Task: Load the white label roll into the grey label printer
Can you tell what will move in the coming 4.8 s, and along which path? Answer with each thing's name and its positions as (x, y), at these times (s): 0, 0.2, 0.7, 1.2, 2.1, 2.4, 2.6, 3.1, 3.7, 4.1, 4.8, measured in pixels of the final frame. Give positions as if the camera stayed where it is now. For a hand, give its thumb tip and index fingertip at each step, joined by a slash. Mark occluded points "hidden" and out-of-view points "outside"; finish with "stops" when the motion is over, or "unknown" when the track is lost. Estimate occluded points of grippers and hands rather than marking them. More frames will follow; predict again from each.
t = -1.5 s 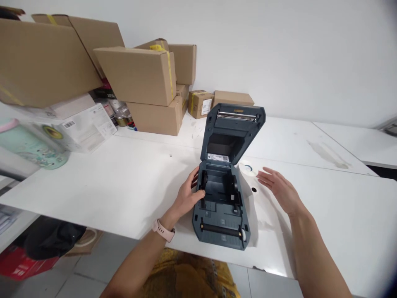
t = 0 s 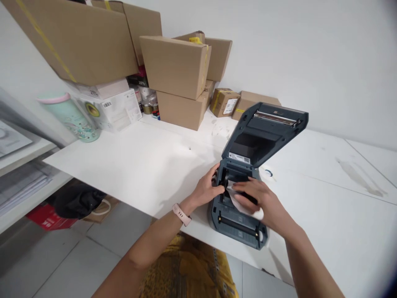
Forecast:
grey label printer with hinged lid: (247, 175) (247, 175) (247, 175) (247, 175) (247, 175) (254, 183) (260, 190) (245, 210) (244, 203) (239, 196) (244, 196)
left hand: (223, 188)/(221, 163) (224, 188)/(221, 162) (228, 189)/(222, 163) (229, 190)/(223, 162) (226, 139)/(222, 127) (245, 144)/(243, 131) (258, 266)/(262, 240) outside/(256, 293) (245, 219)/(225, 181) (225, 226)/(210, 193) (256, 249)/(250, 262)
right hand: (236, 197)/(230, 190) (236, 222)/(229, 207) (240, 235)/(230, 227) (246, 237)/(237, 235) (347, 168)/(331, 150) unknown

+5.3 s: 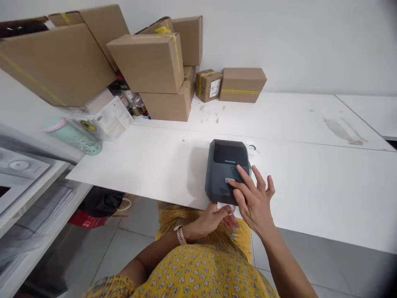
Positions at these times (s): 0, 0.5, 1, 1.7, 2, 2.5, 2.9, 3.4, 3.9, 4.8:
grey label printer with hinged lid: (228, 171) (231, 170) (234, 163) (232, 153) stops
small white paper roll with black core: (225, 169) (225, 169) (225, 169) (225, 169) (224, 168) (279, 163) (259, 170) stops
large white label roll: (252, 150) (252, 150) (252, 150) (252, 150) (252, 150) (252, 150) (252, 150) (253, 149) (267, 149) (225, 163)
left hand: (235, 204)/(238, 223) (204, 189)/(207, 196) (212, 173)/(208, 163) (216, 167)/(210, 149) (214, 168)/(210, 149) (209, 168)/(213, 151) (209, 168)/(209, 148) (209, 168)/(211, 150) stops
right hand: (236, 189)/(227, 181) (245, 201)/(253, 180) (278, 133)/(275, 105) (239, 146)/(233, 146) (226, 168)/(220, 167) (271, 168)/(272, 157) (257, 175)/(257, 164) (248, 157)/(250, 140) (254, 152)/(251, 134) (219, 177)/(215, 164)

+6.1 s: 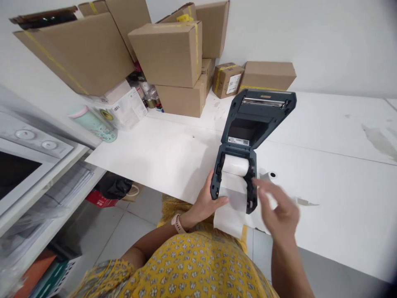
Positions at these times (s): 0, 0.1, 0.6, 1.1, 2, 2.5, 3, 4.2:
grey label printer with hinged lid: (243, 152) (242, 153) (241, 170) (238, 174) (237, 175) (237, 174) (237, 174) (235, 178)
left hand: (230, 197)/(214, 168) (229, 200)/(213, 170) (226, 205)/(208, 173) (218, 187)/(208, 165) (229, 223)/(221, 226) unknown
right hand: (258, 190)/(255, 180) (289, 162)/(295, 146) (296, 162)/(284, 143) (252, 203)/(247, 192) (258, 209)/(244, 198) (250, 196)/(239, 189) (235, 188)/(233, 186) (262, 203)/(262, 187)

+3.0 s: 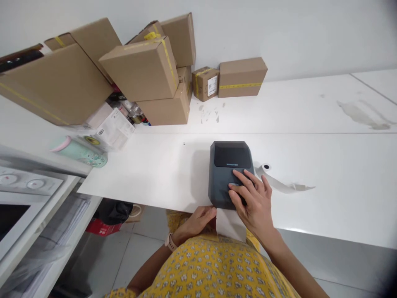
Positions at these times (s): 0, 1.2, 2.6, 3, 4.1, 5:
grey label printer with hinged lid: (231, 174) (231, 179) (232, 154) (232, 150) (234, 154) (233, 154)
small white paper roll with black core: (265, 170) (265, 170) (265, 170) (265, 170) (265, 170) (258, 177)
large white label roll: (230, 166) (230, 166) (230, 166) (228, 166) hidden (257, 147)
left hand: (218, 206)/(220, 223) (220, 204)/(205, 178) (216, 173)/(211, 152) (213, 172)/(212, 162) stops
right hand: (232, 189)/(230, 188) (262, 199)/(259, 182) (248, 117)/(272, 90) (226, 162)/(222, 152) unknown

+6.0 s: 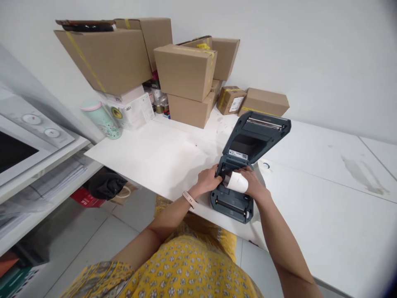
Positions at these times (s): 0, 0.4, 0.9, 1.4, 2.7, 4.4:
grey label printer with hinged lid: (242, 166) (242, 165) (242, 165) (242, 164) (244, 164) (239, 185)
small white paper roll with black core: (258, 198) (231, 180) (231, 182) stops
left hand: (218, 178)/(219, 166) (218, 177)/(219, 167) (218, 177)/(219, 166) (221, 178)/(220, 167) (231, 201)/(217, 173) (226, 201)/(214, 177)

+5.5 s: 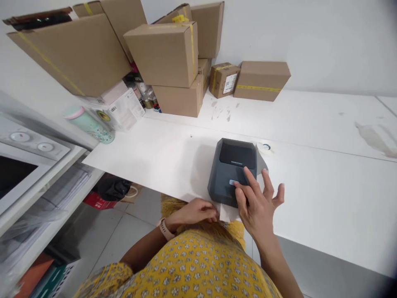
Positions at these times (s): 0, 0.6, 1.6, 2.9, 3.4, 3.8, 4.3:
grey label printer with hinged lid: (234, 172) (240, 171) (239, 152) (239, 151) (239, 152) (238, 153) (238, 149)
small white paper roll with black core: (230, 172) (230, 172) (230, 172) (280, 177) (278, 177) hidden hidden
large white label roll: (265, 149) (265, 149) (265, 149) (265, 149) (265, 149) (280, 151) (233, 162)
left hand: (220, 211)/(218, 220) (211, 185)/(215, 170) (222, 168)/(215, 151) (215, 167)/(216, 152) (214, 167)/(213, 148) stops
right hand: (237, 191)/(232, 186) (252, 209)/(271, 189) (243, 150)/(242, 138) (274, 178)/(279, 172) (264, 158)/(272, 140) (280, 153)/(284, 138) (232, 172)/(227, 157)

